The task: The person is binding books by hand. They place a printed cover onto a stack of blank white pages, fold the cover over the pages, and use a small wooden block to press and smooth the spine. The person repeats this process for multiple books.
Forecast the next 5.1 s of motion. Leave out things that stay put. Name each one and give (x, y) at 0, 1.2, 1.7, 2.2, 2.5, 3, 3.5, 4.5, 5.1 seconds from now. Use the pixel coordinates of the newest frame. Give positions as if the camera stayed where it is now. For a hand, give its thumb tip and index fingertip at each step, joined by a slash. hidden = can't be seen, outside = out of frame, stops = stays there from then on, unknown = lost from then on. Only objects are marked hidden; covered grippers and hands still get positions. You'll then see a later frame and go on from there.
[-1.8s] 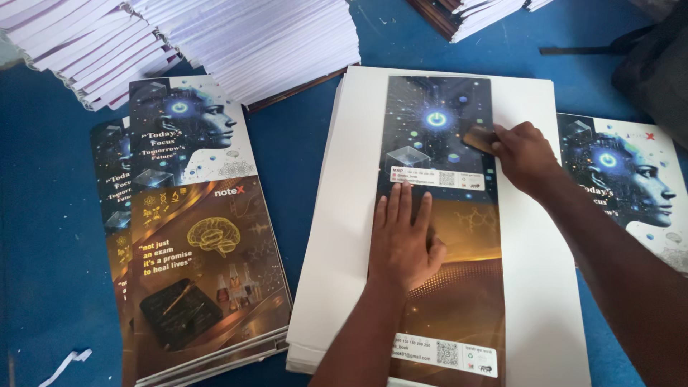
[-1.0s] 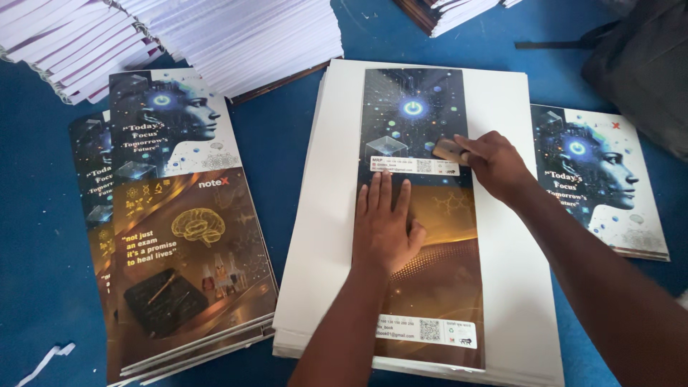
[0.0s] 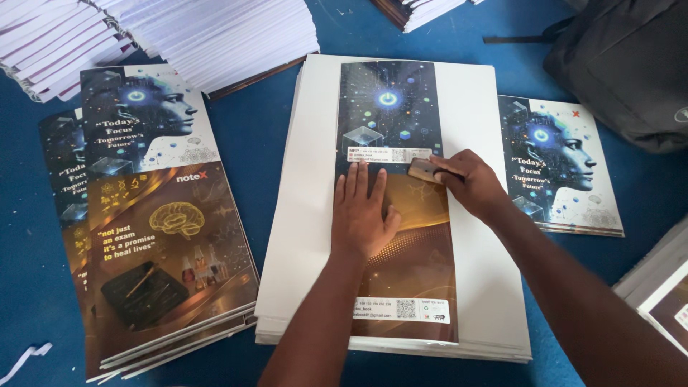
small wooden block: (427, 171) (428, 196) (427, 210) (425, 222) (425, 225) (425, 236) (427, 254) (432, 293) (436, 308)
right hand: (439, 178)/(431, 161) (441, 202)/(432, 185) (441, 216)/(431, 199) (440, 227)/(428, 209) (439, 230)/(426, 211) (441, 241)/(425, 223) (442, 256)/(425, 241) (442, 291)/(428, 278) (444, 305)/(427, 295)

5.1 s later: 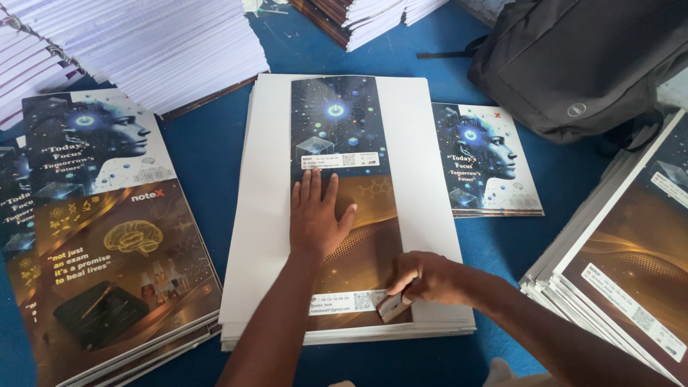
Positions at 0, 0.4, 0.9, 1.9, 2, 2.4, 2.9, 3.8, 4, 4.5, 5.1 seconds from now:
small wooden block: (393, 306) (398, 312) (401, 300) (476, 250) (471, 251) (473, 260) (450, 271) stops
folded blue and brown printed cover: (343, 196) (344, 196) (344, 196) (335, 195) (335, 195) (333, 193) (328, 191) (318, 190) (317, 191) (315, 183) (298, 175)
left hand: (352, 207)/(333, 174) (353, 206)/(333, 174) (352, 207)/(333, 175) (345, 206)/(325, 174) (344, 206)/(324, 174) (342, 206)/(323, 173) (336, 204)/(316, 171) (379, 211)/(341, 171) (372, 210)/(340, 171) (372, 188)/(350, 164) (329, 156)/(318, 117)
right hand: (403, 303)/(386, 295) (407, 310)/(389, 302) (413, 299)/(397, 289) (468, 228)/(479, 221) (465, 232)/(474, 223) (468, 237)/(474, 235) (421, 213)/(433, 203) (394, 232)/(407, 204) (394, 234)/(407, 207) (393, 231)/(407, 203) (391, 228)/(405, 203)

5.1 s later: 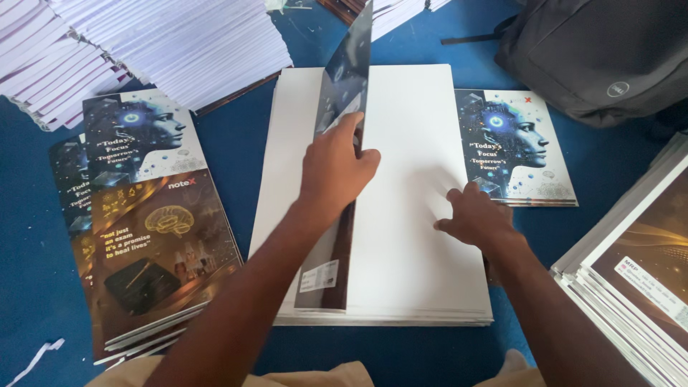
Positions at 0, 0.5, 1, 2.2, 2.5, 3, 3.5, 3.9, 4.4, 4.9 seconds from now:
folded blue and brown printed cover: (339, 172) (309, 161) (311, 172) (306, 202) (296, 208) (256, 222) (207, 229) (165, 232) (149, 219) (139, 198)
left hand: (369, 153)/(358, 115) (320, 132)/(321, 117) (275, 138)/(286, 125) (274, 199)/(277, 198) (265, 206)/(269, 206) (216, 216)/(217, 221) (158, 212)/(155, 212) (117, 208)/(114, 215) (86, 195)/(86, 202) (87, 177)/(54, 169)
right hand: (435, 227)/(451, 200) (436, 225)/(453, 200) (439, 225)/(456, 199) (439, 226)/(454, 199) (438, 226)/(453, 198) (436, 226)/(452, 200) (437, 226)/(454, 199) (439, 227)/(457, 199) (443, 226)/(461, 198) (449, 225)/(468, 196)

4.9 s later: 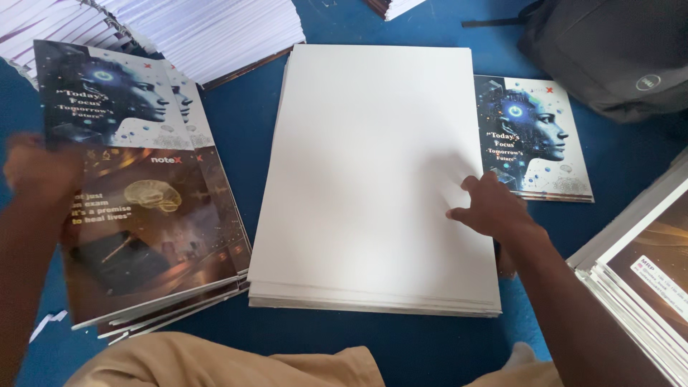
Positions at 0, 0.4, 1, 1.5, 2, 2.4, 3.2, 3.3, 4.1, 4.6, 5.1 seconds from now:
folded blue and brown printed cover: (131, 175) (133, 179) (147, 175) stops
white-backed printed cover sheet: (378, 167) (378, 167) (378, 167) (378, 167) (378, 170) (377, 170) (382, 170) (383, 170) (389, 171) (392, 162) (383, 160)
left hand: (73, 152)/(37, 142) (101, 174)/(78, 150) (115, 169)/(90, 153) (232, 152)/(222, 141) (281, 192)/(267, 191) (275, 186)/(263, 179) (280, 194)/(273, 183) (281, 194)/(275, 174) (284, 187)/(278, 171) (288, 176)/(285, 156) (278, 171)/(278, 175)
right hand: (448, 215)/(467, 187) (461, 203)/(475, 184) (460, 210)/(488, 199) (458, 206)/(489, 192) (456, 202)/(489, 189) (461, 198)/(487, 202) (464, 198)/(493, 196) (466, 197)/(493, 195) (486, 179)/(503, 165) (481, 179)/(501, 158) (471, 186)/(488, 160)

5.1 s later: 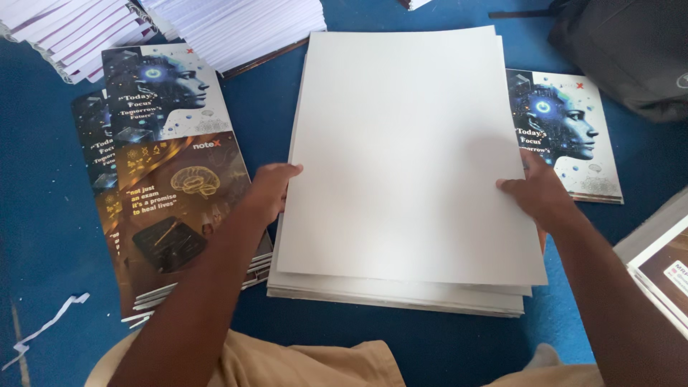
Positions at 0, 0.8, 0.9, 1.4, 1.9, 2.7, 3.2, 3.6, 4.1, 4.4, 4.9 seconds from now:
white-backed printed cover sheet: (406, 152) (401, 150) (399, 150) (391, 149) (391, 150) (390, 149) (391, 151) (387, 151) (401, 151) (410, 155) (427, 159)
left hand: (300, 165)/(300, 169) (286, 195)/(289, 205) (284, 200)/(286, 209) (284, 217)/(284, 214) (286, 222)/(282, 222) (284, 224)/(274, 217) (285, 223)/(285, 224) (291, 222)/(284, 222) (290, 210)/(278, 196) (297, 216)/(285, 195) (309, 202)/(301, 188)
right hand: (497, 182)/(517, 155) (490, 183)/(508, 157) (487, 182)/(504, 159) (483, 185)/(495, 167) (482, 188)/(491, 168) (480, 188)/(488, 169) (480, 189)/(488, 169) (477, 189)/(485, 170) (499, 176)/(504, 171) (516, 172)/(523, 167) (537, 163)/(545, 157)

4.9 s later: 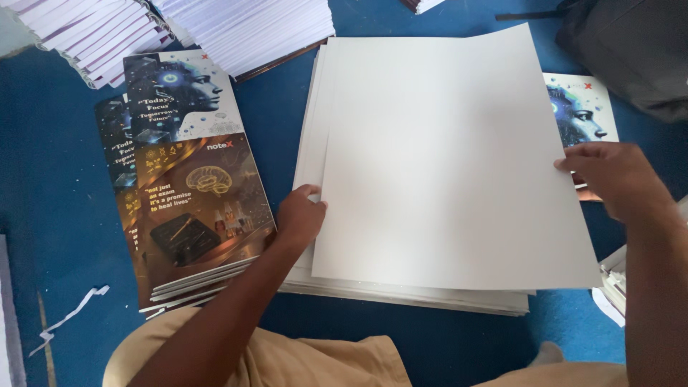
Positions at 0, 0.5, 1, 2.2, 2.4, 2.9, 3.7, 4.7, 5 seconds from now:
white-backed printed cover sheet: (444, 160) (449, 162) (461, 162) (476, 160) (481, 160) (478, 151) (462, 146) (457, 145) (453, 146)
left hand: (325, 202)/(317, 188) (332, 197)/(327, 187) (347, 199)/(344, 189) (375, 194)/(371, 183) (379, 191)/(376, 180) (380, 189)/(378, 179) (384, 187)/(387, 181) (409, 189)/(389, 194) (407, 188)/(388, 189)
right hand: (560, 166)/(568, 160) (562, 153)/(568, 156) (550, 140)/(549, 143) (515, 163)/(507, 137) (510, 154)/(534, 115) (486, 165)/(523, 122) (439, 176)/(474, 127) (461, 173)/(478, 126) (456, 173)/(472, 128)

